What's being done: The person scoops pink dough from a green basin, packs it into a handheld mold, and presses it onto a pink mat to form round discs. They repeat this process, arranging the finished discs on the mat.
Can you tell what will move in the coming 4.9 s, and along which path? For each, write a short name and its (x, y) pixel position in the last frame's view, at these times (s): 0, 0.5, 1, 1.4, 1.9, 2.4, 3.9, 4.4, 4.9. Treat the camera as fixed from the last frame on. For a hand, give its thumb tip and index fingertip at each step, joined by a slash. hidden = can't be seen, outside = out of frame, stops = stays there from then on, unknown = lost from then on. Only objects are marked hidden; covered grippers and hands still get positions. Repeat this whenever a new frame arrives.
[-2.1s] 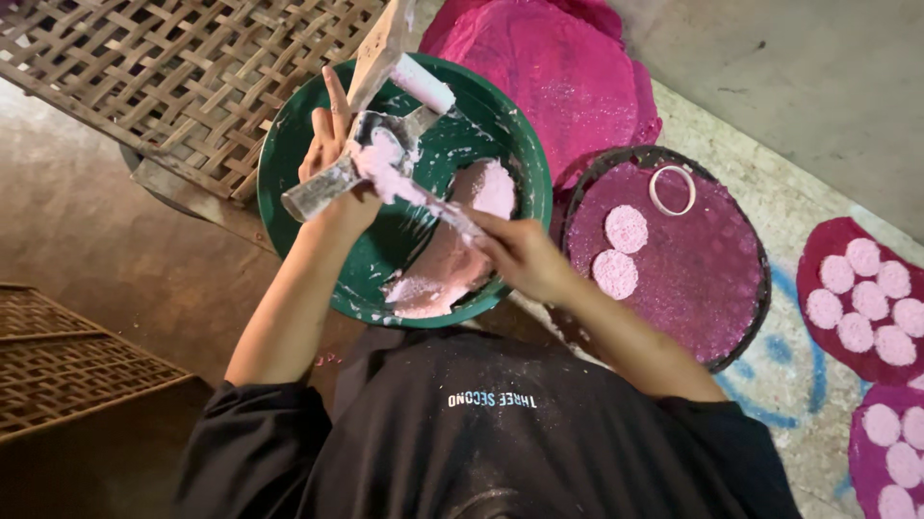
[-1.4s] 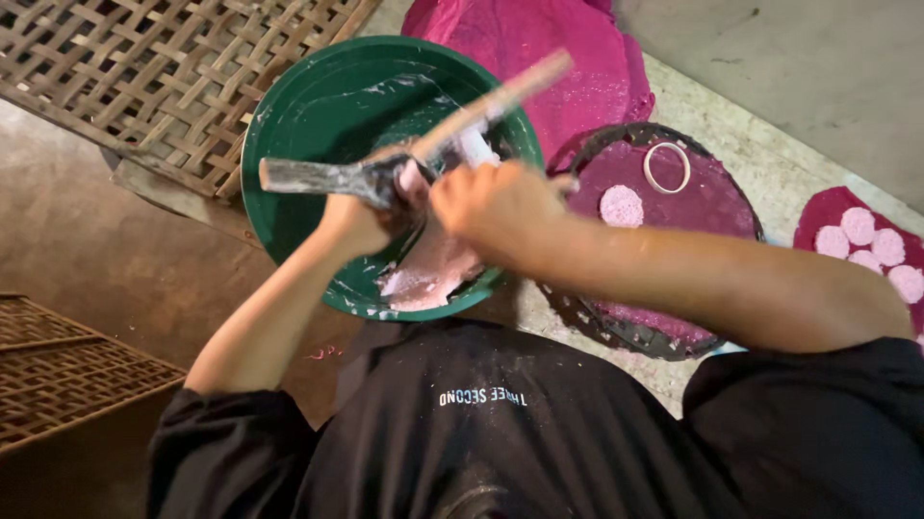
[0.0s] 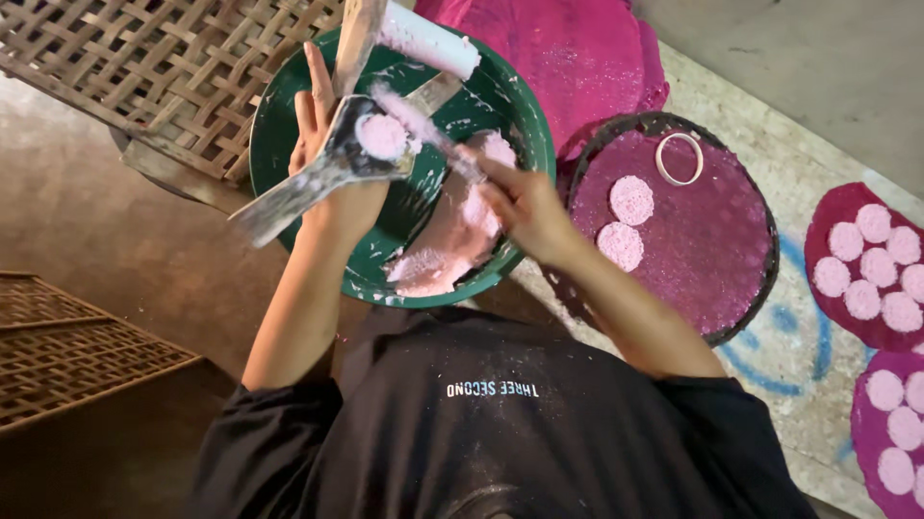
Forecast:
dough press mold with brass tube and wooden handles: (368, 141) (332, 130) (365, 183) (306, 163) (510, 248) (595, 299) (800, 311) (804, 306) (695, 268)
white plunger with wooden handle: (387, 26) (374, 35) (447, 129) (383, 82) (691, 236) (670, 310) (847, 358) (841, 357) (740, 252)
wooden spatula stick: (450, 150) (442, 183) (492, 205) (479, 241) (485, 189) stops
white ring: (679, 159) (679, 159) (679, 159) (679, 159) (679, 159) (679, 159) (651, 237) (653, 246) (651, 249)
left hand: (384, 141)/(369, 110) (392, 129)/(342, 63) (411, 203)/(404, 148) (354, 194)/(355, 160) (538, 271)/(535, 244) (632, 353)/(638, 324) (616, 273)/(636, 247) (624, 276)/(634, 265) (657, 154)/(702, 155)
right hand: (485, 196)/(470, 158) (482, 207)/(462, 173) (472, 216)/(465, 189) (506, 240)/(490, 206) (714, 253)/(775, 164) (662, 342)/(685, 295) (788, 397)/(756, 347) (791, 389)/(753, 346) (773, 281)/(707, 314)

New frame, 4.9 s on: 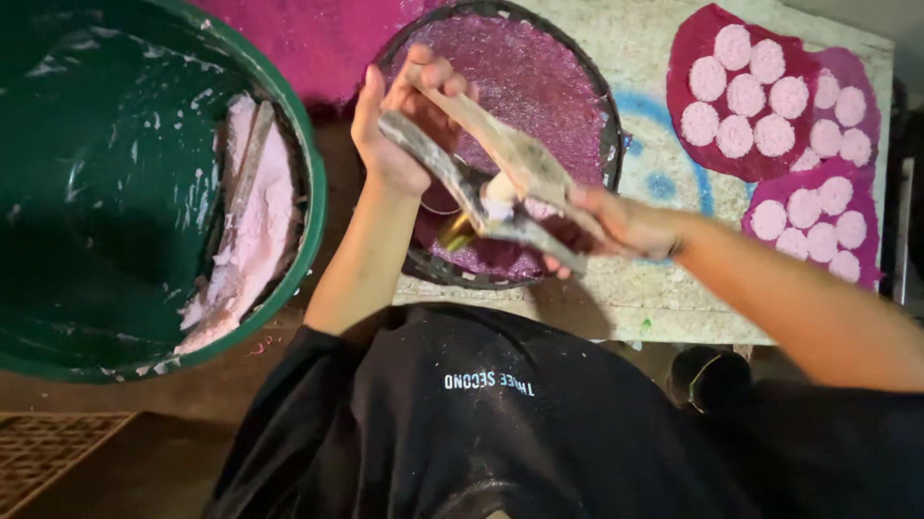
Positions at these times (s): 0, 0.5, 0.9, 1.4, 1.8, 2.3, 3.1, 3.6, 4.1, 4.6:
dough press mold with brass tube and wooden handles: (476, 205) (436, 189) (431, 164) (456, 168) (438, 163) (522, 132) (491, 145) (425, 134) (421, 116) (482, 103)
white plunger with wooden handle: (520, 166) (465, 147) (459, 136) (479, 140) (466, 138) (578, 135) (528, 121) (440, 98) (436, 81) (498, 71)
white ring: (440, 187) (440, 187) (440, 187) (440, 187) (440, 187) (436, 188) (409, 108) stops
left hand: (362, 77)/(422, 54) (322, 81)/(341, 80) (319, 48)/(337, 55) (346, 60)/(364, 67) (329, 56)/(353, 61) (442, 224)/(420, 130) (386, 51)/(431, 33) (290, 11)/(318, 35) (293, 1)/(316, 27) outside/(383, 0)
right hand: (569, 186)/(526, 237) (507, 164)/(513, 220) (494, 163)/(490, 171) (511, 161)/(514, 196) (500, 161)/(500, 179) (613, 202)/(546, 205) (576, 162)/(542, 200) (481, 109)/(515, 161) (475, 94)/(495, 122) (535, 76)/(562, 118)

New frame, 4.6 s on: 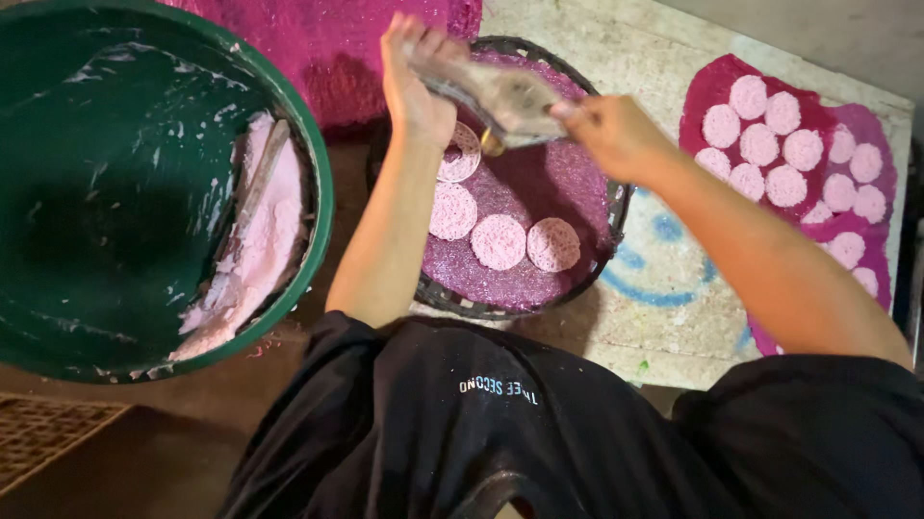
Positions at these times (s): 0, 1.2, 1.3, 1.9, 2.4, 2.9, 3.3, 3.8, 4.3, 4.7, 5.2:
dough press mold with brass tube and wooden handles: (502, 130) outside (19, 356) outside outside outside outside outside outside outside outside
white plunger with wooden handle: (520, 101) (113, 315) outside outside outside outside outside outside outside outside outside
wooden spatula stick: (260, 180) (260, 180) (254, 175) (225, 151) (256, 246) (260, 327) (203, 353) (169, 310) (139, 315) (216, 306) (236, 296)
left hand: (396, 18)/(418, 31) (14, 440)/(66, 395) (50, 389)/(80, 346) outside outside outside outside outside outside outside outside
right hand: (554, 108)/(577, 148) (167, 219)/(153, 238) (81, 196)/(43, 193) (243, 196)/(231, 190) (247, 252)/(280, 238) (258, 336)/(283, 327) (218, 367)/(207, 352) (188, 309)/(192, 291) (168, 315)/(166, 298) (237, 324)/(244, 308) (236, 319)/(235, 305)

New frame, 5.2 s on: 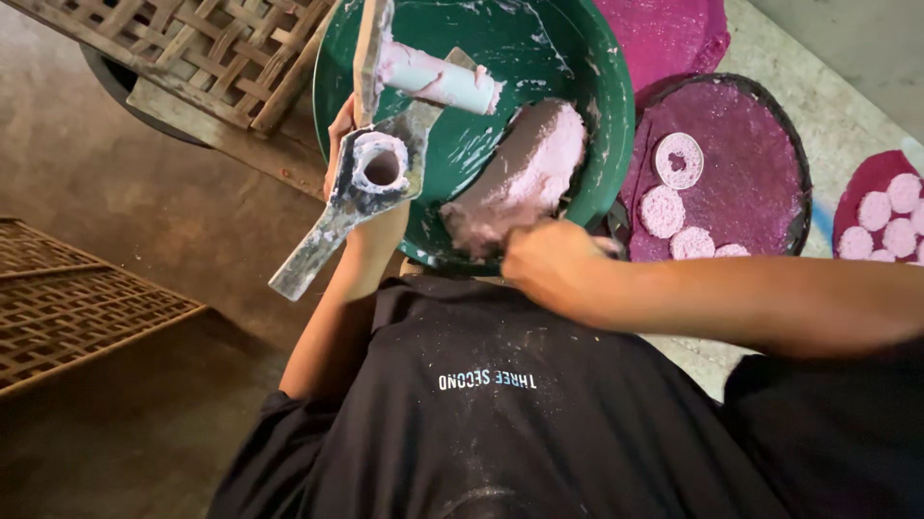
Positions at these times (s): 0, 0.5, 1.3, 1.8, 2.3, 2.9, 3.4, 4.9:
dough press mold with brass tube and wooden handles: (378, 166) (374, 129) (428, 147) (455, 172) (443, 161) (459, 181) (462, 174) (476, 101)
white plunger with wooden handle: (401, 68) (407, 32) (517, 69) (547, 110) (552, 86) (555, 108) (562, 93) outside
wooden spatula stick: (527, 248) (571, 151) (622, 174) (592, 201) (573, 187) (588, 208) (601, 206) (560, 127)
left hand: (402, 138)/(365, 102) (417, 112)/(370, 56) (485, 170)/(471, 123) (501, 166)/(495, 143) (511, 189)/(514, 107) (503, 183)/(502, 104) (505, 165)/(511, 82) (507, 102)/(505, 36)
right hand: (528, 266)/(525, 255) (609, 164)/(596, 151) (705, 230)/(693, 217) (635, 228)/(627, 218) (622, 227)/(614, 205) (554, 222)/(551, 205) (560, 214)/(559, 193) (580, 179)/(580, 135)

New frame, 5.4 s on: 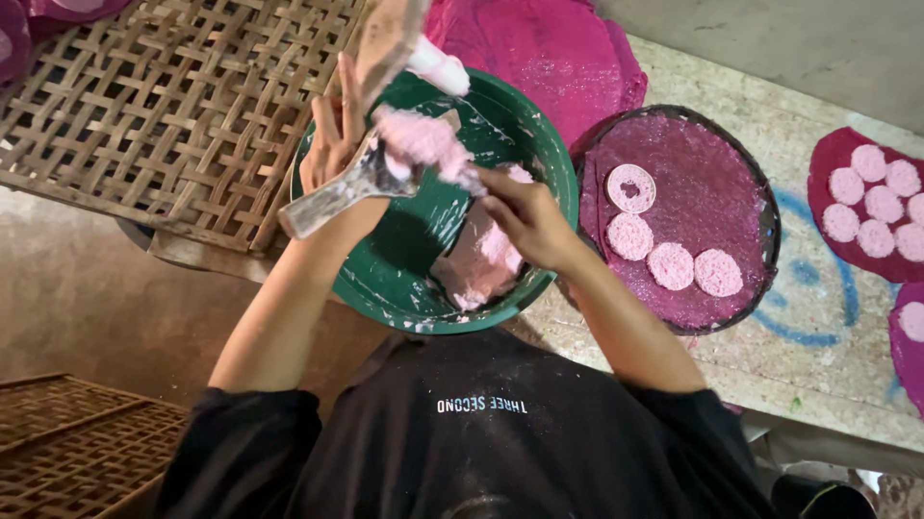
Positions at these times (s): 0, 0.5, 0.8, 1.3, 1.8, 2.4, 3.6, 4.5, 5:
dough press mold with brass tube and wooden handles: (378, 170) (423, 214) (545, 278) (706, 304) (824, 279) (828, 271) (831, 264) (866, 278) (885, 270)
white plunger with wooden handle: (404, 46) (486, 123) (740, 248) (834, 322) (863, 324) (875, 304) (917, 285) outside outside
wooden spatula stick: (462, 170) (518, 253) stops
round black tray with pink mat: (676, 219) (676, 219) (676, 219) (676, 219) (629, 224) (622, 222) (648, 252) (631, 200) (633, 194)
left hand: (396, 141)/(354, 83) (445, 248)/(454, 232) (584, 315)/(588, 289) (766, 358)/(778, 336) (591, 175)/(573, 151) (556, 271)/(530, 253) (572, 230)/(567, 226) (568, 246)/(577, 227) (557, 233)/(559, 212)
right hand: (481, 199)/(467, 168) (553, 232)/(559, 158) (756, 255)/(734, 155) (822, 356)/(875, 277) (825, 397)/(805, 355) (854, 345)/(794, 330) outside/(804, 306) outside/(811, 315) outside/(830, 307)

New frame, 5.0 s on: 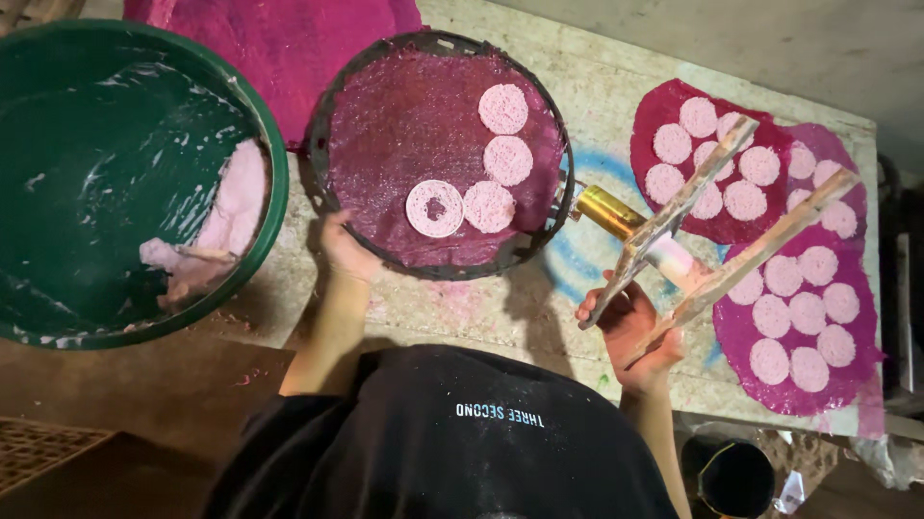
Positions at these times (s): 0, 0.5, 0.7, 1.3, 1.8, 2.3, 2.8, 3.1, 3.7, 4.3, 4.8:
dough press mold with brass tube and wooden handles: (647, 238) (665, 211) (668, 200) (664, 227) (664, 215) (474, 272) (469, 222) (476, 208) (533, 186) (588, 217) (563, 201)
white plunger with wooden handle: (705, 288) (693, 251) (695, 241) (694, 264) (686, 263) (526, 247) (514, 206) (518, 188) (584, 199) (641, 244) (618, 220)
white ring: (435, 208) (435, 208) (435, 208) (435, 208) (435, 208) (435, 208) (435, 208) (435, 208) (454, 225) (453, 224) (400, 189)
round black tray with pink mat: (440, 156) (436, 175) (443, 181) (454, 213) (464, 186) (464, 176) stops
left hand: (345, 213)/(358, 184) (348, 147)/(375, 119) (372, 146)/(402, 117) (382, 169)/(409, 150) (359, 220)/(328, 187) (415, 168)/(474, 139) (409, 106)/(436, 112) (411, 87)/(443, 92) (449, 260)/(443, 207) (458, 265)/(442, 189) (424, 226)/(378, 142)
right hand: (688, 338)/(606, 279) (621, 276)/(623, 238) (623, 267)/(625, 230) (627, 288)/(623, 251) (614, 282)/(636, 251) (568, 273)/(510, 296) (556, 231)/(525, 264) (554, 221)/(549, 265) (606, 246)/(549, 233) (638, 294)/(571, 252) (622, 268)/(555, 240)

